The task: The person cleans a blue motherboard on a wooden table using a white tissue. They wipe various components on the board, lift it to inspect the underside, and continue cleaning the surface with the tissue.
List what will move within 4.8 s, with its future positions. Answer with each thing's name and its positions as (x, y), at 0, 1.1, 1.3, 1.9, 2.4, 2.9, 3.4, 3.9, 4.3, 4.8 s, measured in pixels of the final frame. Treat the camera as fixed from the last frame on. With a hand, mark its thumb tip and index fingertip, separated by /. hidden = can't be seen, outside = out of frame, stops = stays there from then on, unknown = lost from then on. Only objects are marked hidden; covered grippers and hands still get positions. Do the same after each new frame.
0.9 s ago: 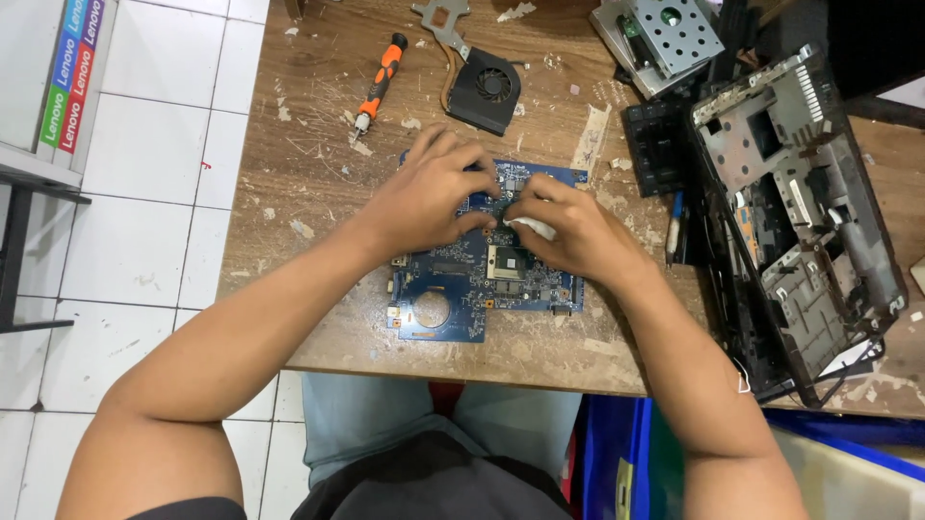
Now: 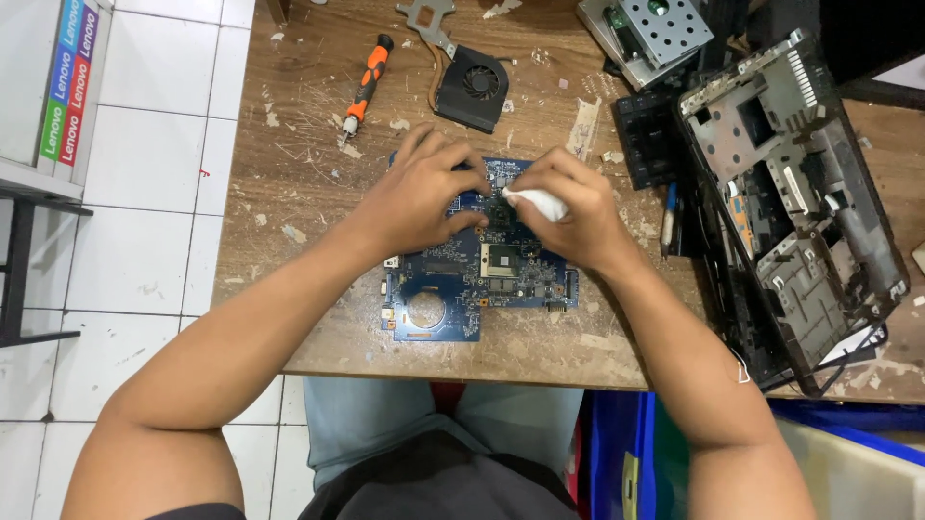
white tissue: (539, 204) (563, 178) (563, 183) (550, 197) (528, 190) (511, 205) (522, 190) (515, 189) (555, 164) (558, 180)
left hand: (482, 221)/(481, 196) (462, 204)/(483, 222) (454, 207)/(502, 212) (461, 203)/(489, 222) (481, 208)/(478, 197) (478, 202)/(483, 198) (478, 201)/(482, 200) (477, 200)/(480, 200) (468, 207)/(496, 202) (466, 204)/(496, 214)
right hand: (513, 195)/(508, 191) (535, 164)/(540, 152) (531, 167)/(534, 159) (521, 189)/(517, 183) (524, 201)/(521, 225) (507, 202)/(501, 206) (508, 203)/(499, 214) (503, 202)/(494, 213) (540, 163)/(534, 163) (529, 170)/(529, 167)

